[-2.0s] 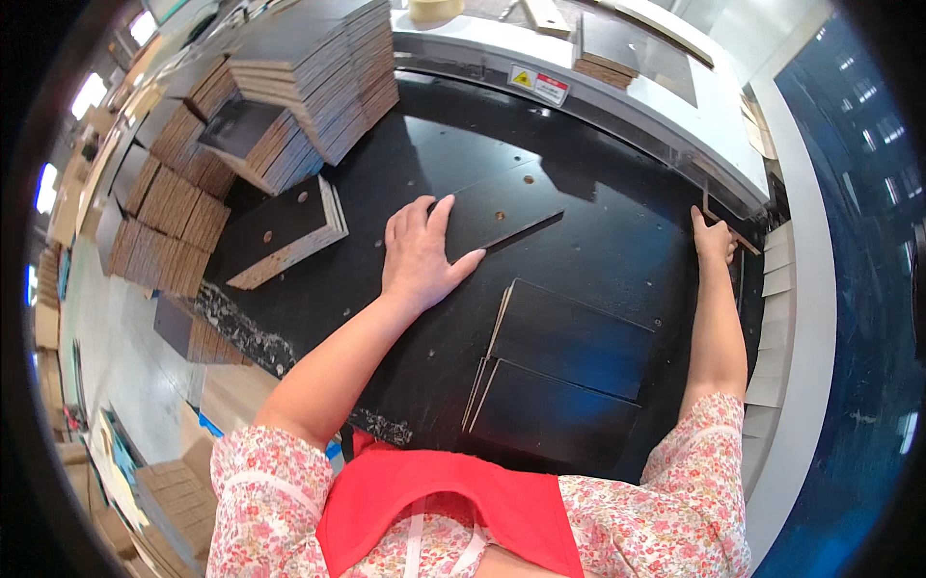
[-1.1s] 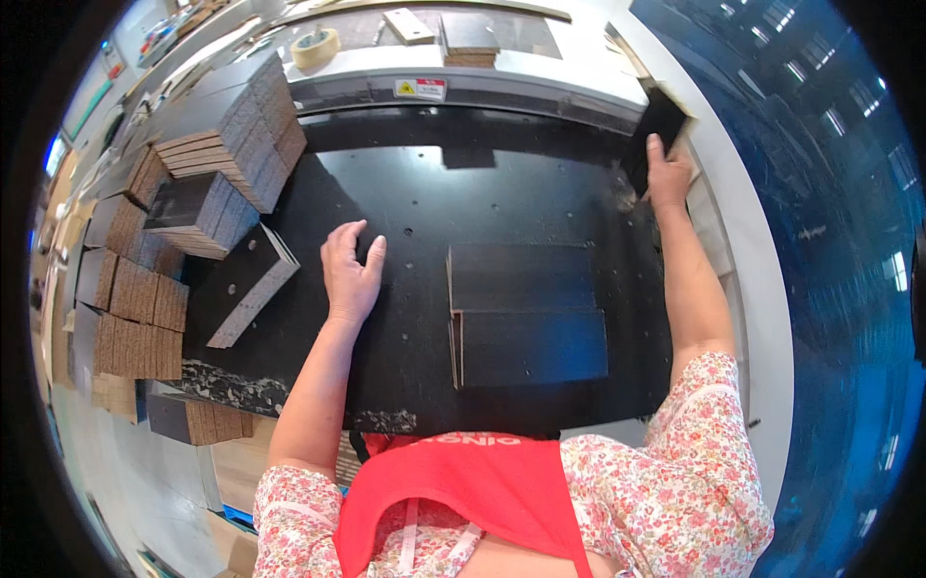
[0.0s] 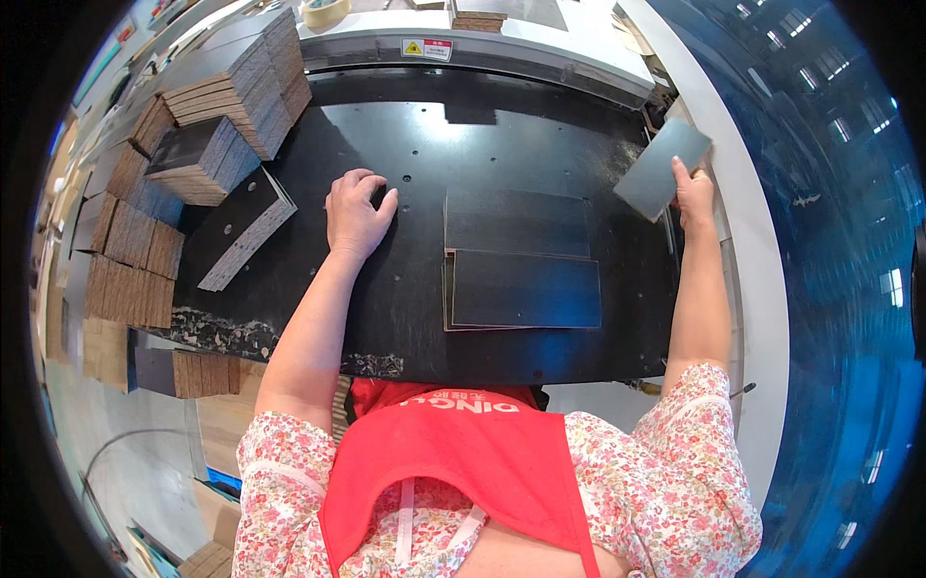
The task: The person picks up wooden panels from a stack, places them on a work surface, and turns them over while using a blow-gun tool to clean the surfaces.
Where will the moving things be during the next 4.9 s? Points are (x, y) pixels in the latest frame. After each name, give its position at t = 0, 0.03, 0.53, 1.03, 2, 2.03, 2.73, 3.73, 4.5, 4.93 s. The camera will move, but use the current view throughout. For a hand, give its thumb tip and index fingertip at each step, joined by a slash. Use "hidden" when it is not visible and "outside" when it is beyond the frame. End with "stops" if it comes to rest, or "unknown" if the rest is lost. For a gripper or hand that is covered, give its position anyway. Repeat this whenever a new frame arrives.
black wooden panel with drilled holes: (661, 169) (658, 177) (658, 214) (685, 160) (654, 171) (654, 172) (654, 173) (601, 141) (560, 126) (556, 127)
right hand: (670, 161)/(671, 169) (670, 165)/(670, 172) (674, 203)/(675, 214) (688, 171)/(703, 172) (648, 188)/(656, 198) (645, 189)/(653, 198) (682, 149)/(707, 120) (615, 167)/(630, 142) (590, 148)/(593, 126) (582, 156)/(584, 129)

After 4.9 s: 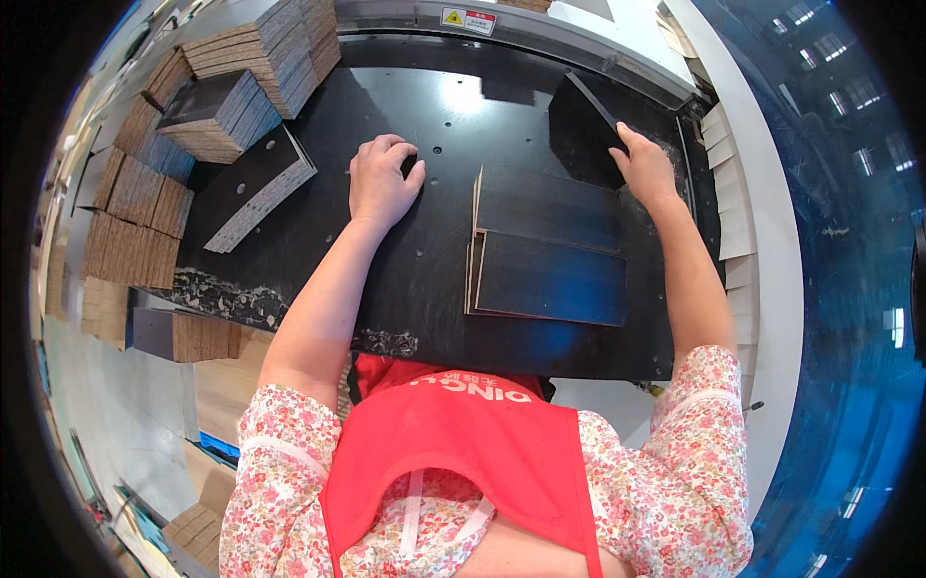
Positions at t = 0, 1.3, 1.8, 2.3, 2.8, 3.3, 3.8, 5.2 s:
black wooden panel with drilled holes: (592, 116) (584, 109) (612, 93) (572, 108) (536, 59) (553, 100) (569, 104) (610, 108)
yellow blow gun with long metal nozzle: (657, 392) (657, 392) (657, 392) (657, 392) (657, 392) (693, 383) (634, 304) (692, 339)
left hand: (418, 164)/(412, 153) (419, 165)/(413, 154) (417, 152)/(408, 146) (583, 152)/(595, 135) (548, 54)/(540, 67) (539, 80)/(560, 101) (561, 92)/(576, 109) (608, 138)/(565, 91)
right hand: (615, 148)/(620, 121) (597, 127)/(612, 128) (648, 89)/(616, 93) (587, 121)/(568, 126) (645, 412)/(683, 416) (678, 375)/(681, 359) (634, 331)/(646, 339) (684, 352)/(684, 364)

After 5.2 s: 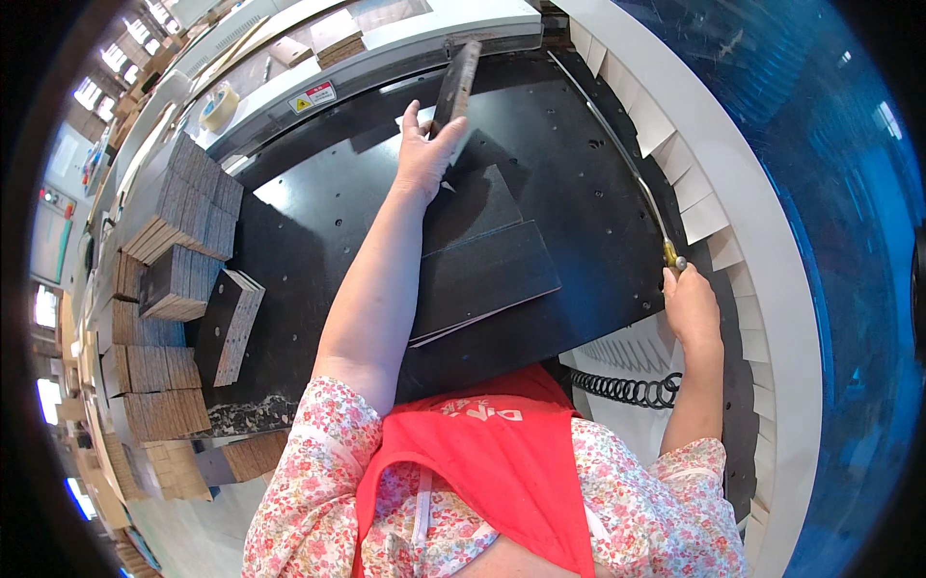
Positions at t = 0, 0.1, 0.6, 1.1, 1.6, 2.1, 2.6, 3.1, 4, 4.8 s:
black wooden panel with drilled holes: (456, 91) (469, 95) (489, 117) (476, 103) (433, 101) (434, 99) (350, 92) (208, 255) (214, 317) (215, 316)
yellow blow gun with long metal nozzle: (670, 251) (655, 244) (595, 208) (577, 226) (557, 217) (673, 249) (689, 307) (696, 315) stops
left hand: (465, 120)/(415, 104) (479, 135)/(422, 96) (490, 159)/(448, 97) (481, 137)/(433, 98) (415, 104)/(435, 108) (408, 104)/(430, 103) (310, 119)/(363, 84) (240, 306)/(227, 240) (224, 373)/(202, 319) (226, 379)/(186, 327)
right hand: (667, 270)/(678, 280) (654, 262)/(662, 270) (594, 233)/(610, 241) (583, 249)/(599, 251) (562, 239)/(579, 241) (659, 264)/(663, 261) (658, 320)/(679, 308) (617, 277)/(615, 275) (598, 256)/(596, 253) (590, 260)/(592, 262)

